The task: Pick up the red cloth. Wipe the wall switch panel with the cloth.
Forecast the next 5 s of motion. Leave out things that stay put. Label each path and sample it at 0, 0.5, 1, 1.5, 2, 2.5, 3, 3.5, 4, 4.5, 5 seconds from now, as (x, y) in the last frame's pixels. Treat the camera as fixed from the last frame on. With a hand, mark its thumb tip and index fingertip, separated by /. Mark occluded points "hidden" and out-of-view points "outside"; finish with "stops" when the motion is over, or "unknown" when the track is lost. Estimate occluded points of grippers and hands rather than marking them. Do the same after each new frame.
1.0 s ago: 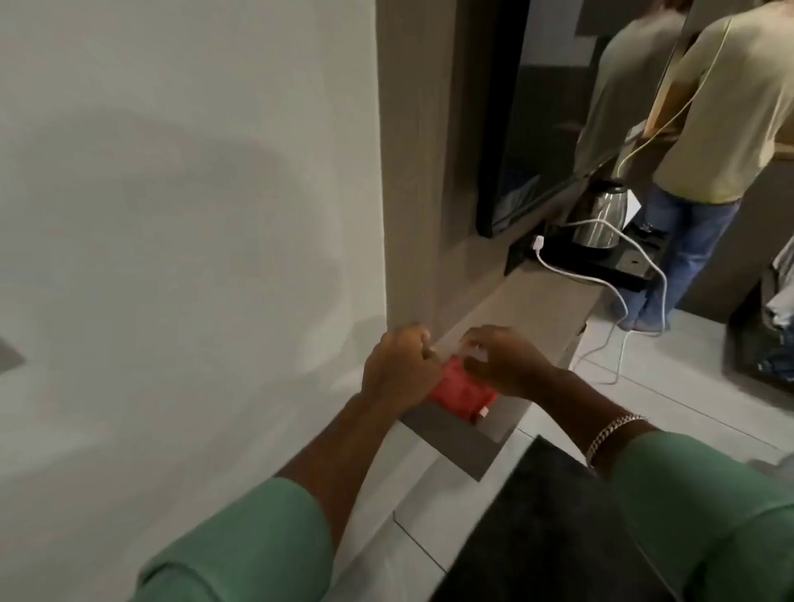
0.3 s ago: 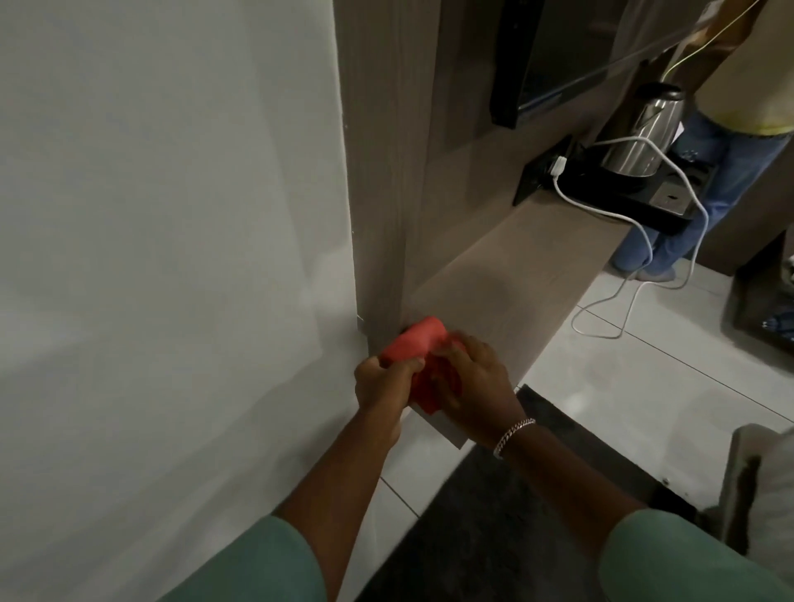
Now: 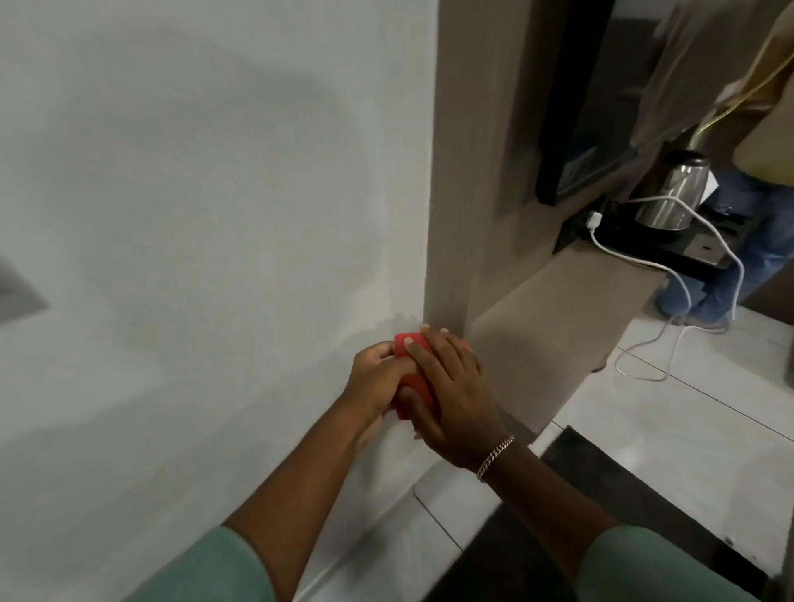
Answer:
right hand: (402, 390)/(409, 338) outside unknown

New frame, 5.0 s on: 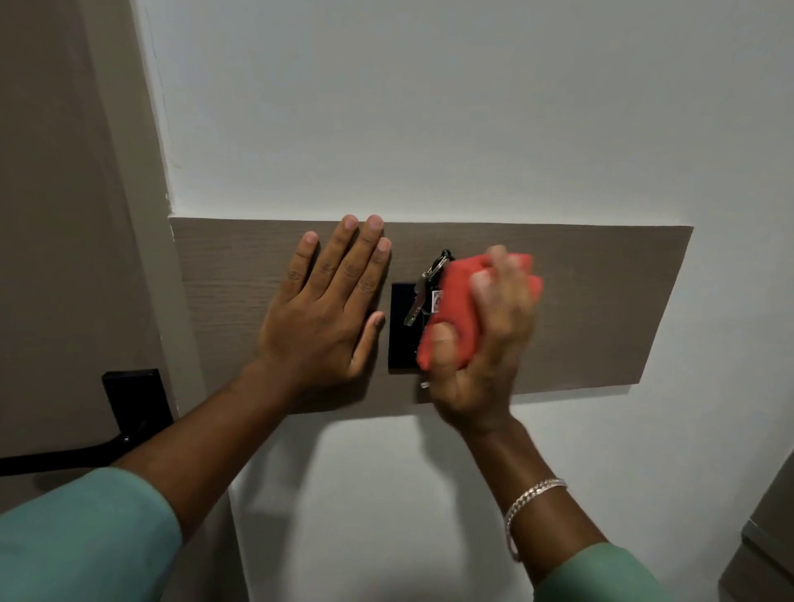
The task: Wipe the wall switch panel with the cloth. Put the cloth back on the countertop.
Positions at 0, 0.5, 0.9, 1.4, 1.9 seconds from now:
folded red cloth: (471, 305) (463, 335) (478, 336) (501, 336) (729, 397)
left hand: (376, 304)/(376, 231) (377, 304)/(376, 232) (376, 306)/(375, 232) (486, 334)/(461, 312) (705, 360)/(710, 362)
right hand: (446, 317)/(474, 270) (426, 347)/(452, 298) (435, 362)/(453, 313) (473, 360)/(518, 278) (759, 382)/(734, 364)

